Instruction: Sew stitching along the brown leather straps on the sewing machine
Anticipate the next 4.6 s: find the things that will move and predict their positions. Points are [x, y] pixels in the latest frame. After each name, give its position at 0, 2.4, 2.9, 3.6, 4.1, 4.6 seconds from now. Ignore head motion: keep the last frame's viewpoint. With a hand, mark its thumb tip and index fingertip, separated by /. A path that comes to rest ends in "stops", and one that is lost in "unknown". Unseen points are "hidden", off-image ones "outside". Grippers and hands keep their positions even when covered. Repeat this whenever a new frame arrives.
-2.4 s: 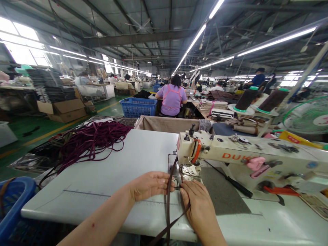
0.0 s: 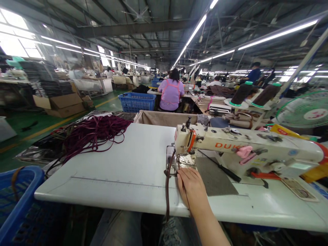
long brown leather strap: [167, 183] outside [46, 233] [151, 210] [158, 190] [166, 184]

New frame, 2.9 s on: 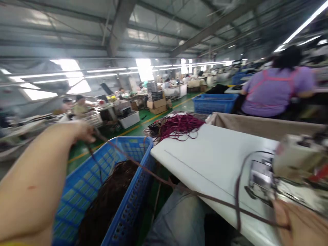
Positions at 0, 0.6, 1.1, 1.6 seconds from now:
long brown leather strap: [162, 171] [224, 215] [236, 202] [249, 203]

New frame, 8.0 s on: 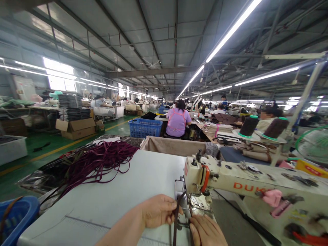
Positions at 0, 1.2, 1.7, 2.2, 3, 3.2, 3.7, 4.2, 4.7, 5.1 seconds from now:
long brown leather strap: [177, 212] [163, 211] [158, 221] [155, 221] [154, 222] [159, 229] [159, 226] [168, 223] [168, 225] [175, 224]
left hand: [179, 203]/[181, 212] [163, 185]/[165, 188] [169, 189]/[173, 187] [167, 188]/[175, 190] [166, 186]/[170, 187] [159, 208]/[171, 204] [166, 188]/[173, 191] [171, 198]/[178, 197] [173, 204]/[181, 207] [174, 204]/[180, 207]

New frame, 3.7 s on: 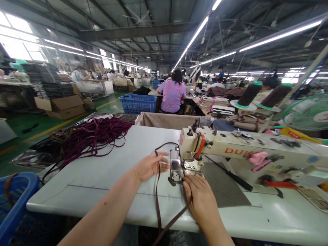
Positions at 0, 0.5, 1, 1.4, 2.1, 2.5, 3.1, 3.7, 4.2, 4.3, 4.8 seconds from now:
long brown leather strap: [157, 186] [165, 183] [165, 185] [170, 184] [174, 178] [166, 175] [172, 172] stops
left hand: [162, 158]/[169, 159] [167, 165]/[173, 164] [169, 169]/[176, 171] [170, 170]/[175, 171] [171, 172]/[177, 169] [170, 169]/[174, 166] [170, 166]/[175, 164] [171, 167]/[175, 168] [171, 168]/[175, 168] stops

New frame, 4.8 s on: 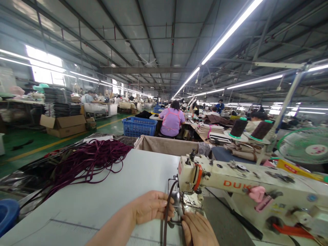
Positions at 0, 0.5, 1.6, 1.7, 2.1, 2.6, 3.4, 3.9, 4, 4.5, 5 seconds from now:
long brown leather strap: [168, 206] [167, 208] [163, 218] [166, 221] [167, 220] [167, 220] [165, 221] [165, 220] [165, 220] [167, 223] [166, 223]
left hand: [168, 204]/[173, 202] [168, 205]/[173, 202] [167, 201]/[173, 204] [168, 208]/[174, 213] [168, 204]/[173, 208] [168, 204]/[171, 207] [167, 200]/[169, 206] [168, 201]/[170, 207] [168, 203]/[171, 210] [168, 208]/[171, 215] [168, 203]/[170, 209]

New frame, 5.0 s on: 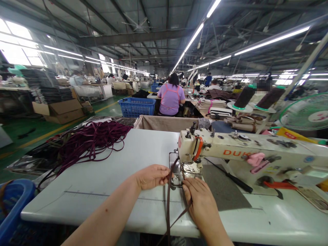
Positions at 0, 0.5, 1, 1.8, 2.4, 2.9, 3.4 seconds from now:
long brown leather strap: [169, 187] [168, 186] [168, 186] [168, 181] [170, 184] [170, 185] [169, 180]

